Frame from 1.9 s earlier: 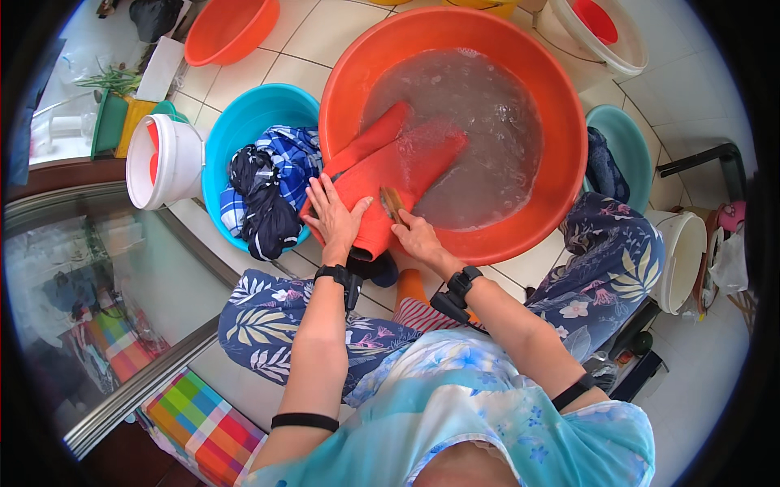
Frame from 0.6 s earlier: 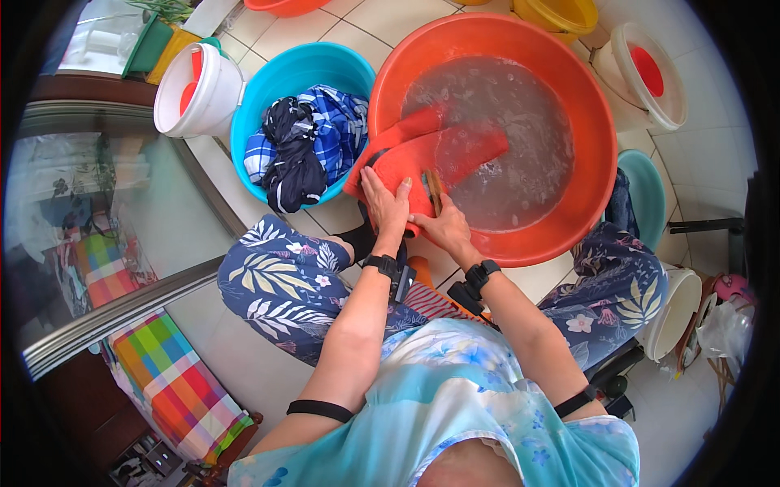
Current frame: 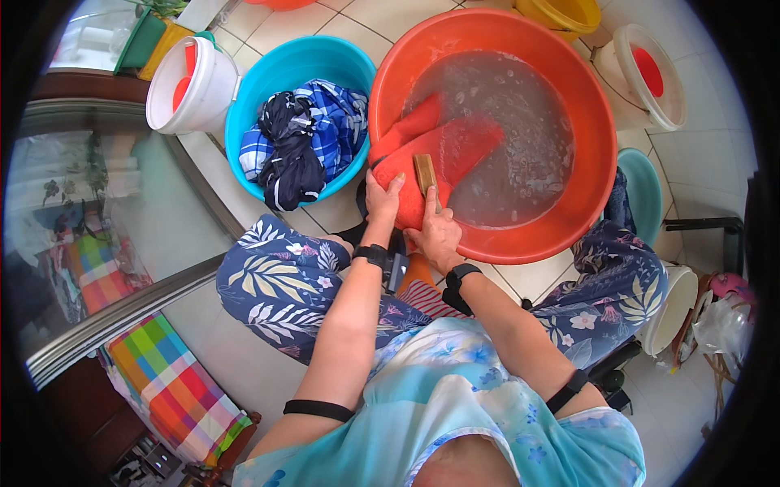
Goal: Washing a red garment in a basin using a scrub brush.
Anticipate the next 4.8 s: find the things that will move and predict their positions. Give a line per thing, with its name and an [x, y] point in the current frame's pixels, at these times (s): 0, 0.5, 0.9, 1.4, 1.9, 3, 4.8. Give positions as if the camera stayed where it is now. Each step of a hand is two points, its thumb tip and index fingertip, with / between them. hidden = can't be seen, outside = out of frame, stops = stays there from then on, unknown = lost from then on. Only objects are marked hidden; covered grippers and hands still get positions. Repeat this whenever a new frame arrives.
red garment with black lining: [429, 152] [427, 160] [426, 158] [430, 157] [436, 151] [428, 161] [420, 165]
wooden scrub brush: [425, 174] [495, 164] [441, 191] [423, 172] [424, 160] [424, 180] [434, 207]
left hand: [407, 176]/[377, 167] [396, 169]/[364, 178] [390, 164]/[371, 177] [386, 163]/[374, 177] [392, 163]/[379, 178] [388, 162]/[377, 174] [382, 163]/[372, 174]
right hand: [409, 233]/[437, 185] [488, 181]/[497, 181] [460, 203]/[457, 203] [433, 181]/[434, 183] [428, 165]/[432, 166] [433, 190]/[434, 198] [454, 213]/[447, 219]

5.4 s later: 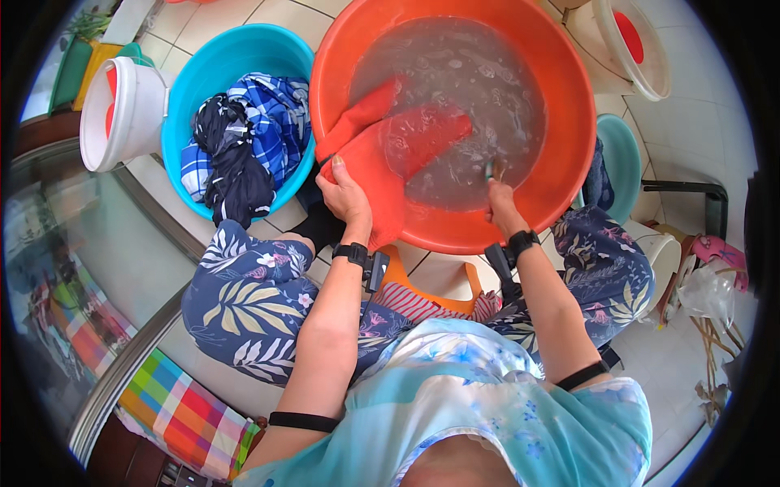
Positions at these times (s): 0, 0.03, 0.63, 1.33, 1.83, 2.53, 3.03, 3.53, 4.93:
wooden scrub brush: [494, 172] [483, 175] [368, 144] [421, 145] [406, 206] [383, 203] [387, 207] [498, 166] [427, 152]
right hand: [486, 174]/[482, 186] [486, 174]/[481, 187] [377, 154]/[381, 157] [432, 160]/[435, 162] [442, 211]/[435, 228] [414, 214]/[403, 227] [415, 218]/[407, 228] [489, 174]/[488, 184] [439, 170]/[445, 168]

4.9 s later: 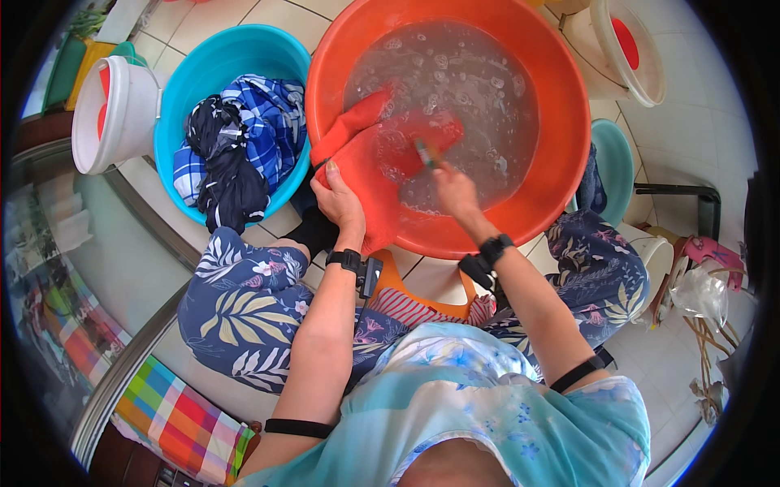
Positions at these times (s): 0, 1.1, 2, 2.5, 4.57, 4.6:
wooden scrub brush: [427, 155] [437, 134] [425, 150] [419, 157] [407, 148] [398, 155]
right hand: [439, 173]/[444, 171] [446, 164]/[450, 149] [439, 178]/[436, 158] [440, 188]/[433, 165] [429, 172]/[428, 152] [416, 183]/[414, 161]

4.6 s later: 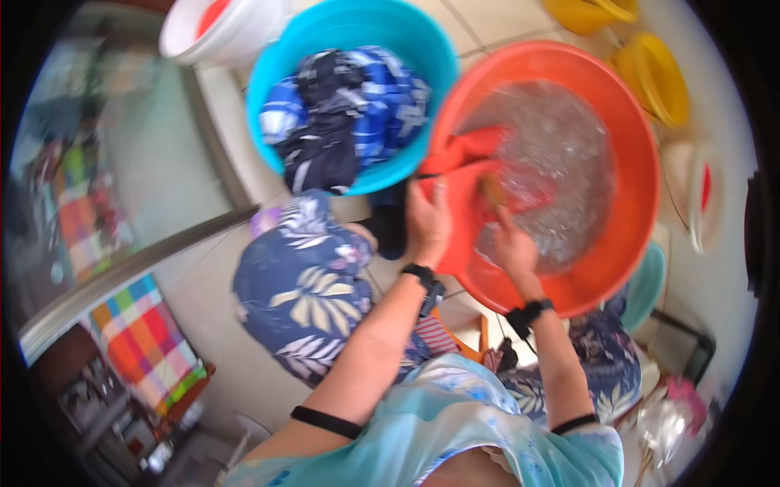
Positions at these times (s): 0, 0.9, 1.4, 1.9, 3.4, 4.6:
red garment with black lining: [473, 189] [489, 190] stops
wooden scrub brush: [494, 195] [531, 183] [505, 224] [571, 211] [542, 199] [551, 196]
right hand: [497, 228]/[504, 208] [530, 207]/[537, 196] [510, 258]/[512, 238] [562, 236]/[568, 224] [540, 228]/[544, 213] [546, 217]/[552, 208]

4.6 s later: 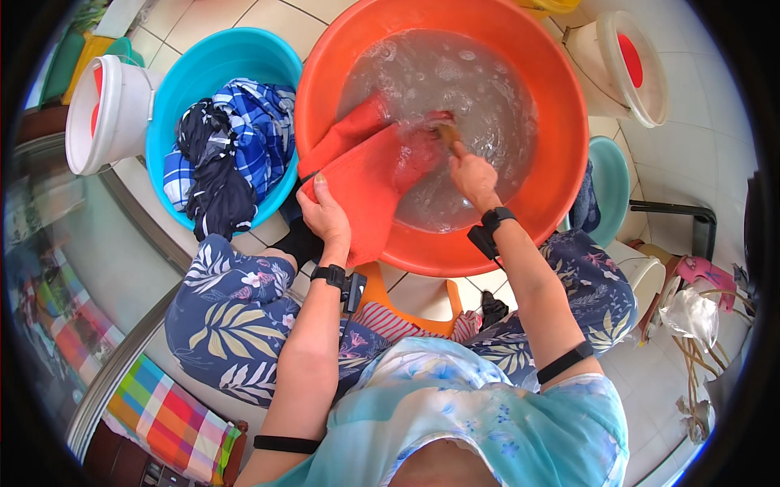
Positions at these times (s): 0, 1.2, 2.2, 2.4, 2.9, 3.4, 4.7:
wooden scrub brush: [450, 136] [362, 197] [378, 202] [362, 191] [375, 195] [438, 165] [389, 159]
right hand: [453, 159]/[458, 147] [379, 212]/[378, 209] [403, 217]/[403, 210] [373, 205]/[377, 205] [393, 219]/[394, 209] [447, 185]/[449, 181] [404, 191]/[405, 166]

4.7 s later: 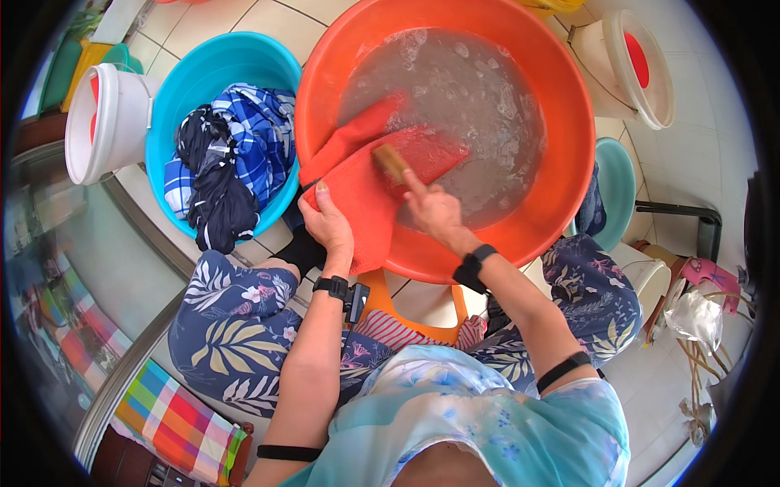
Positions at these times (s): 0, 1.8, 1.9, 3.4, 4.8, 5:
wooden scrub brush: [394, 164] [480, 136] [467, 135] [406, 106] [417, 134] [401, 150]
right hand: [409, 196]/[410, 171] [478, 165]/[483, 145] [470, 163]/[474, 144] [411, 139]/[412, 115] [428, 167]/[430, 143] [418, 177]/[418, 154]

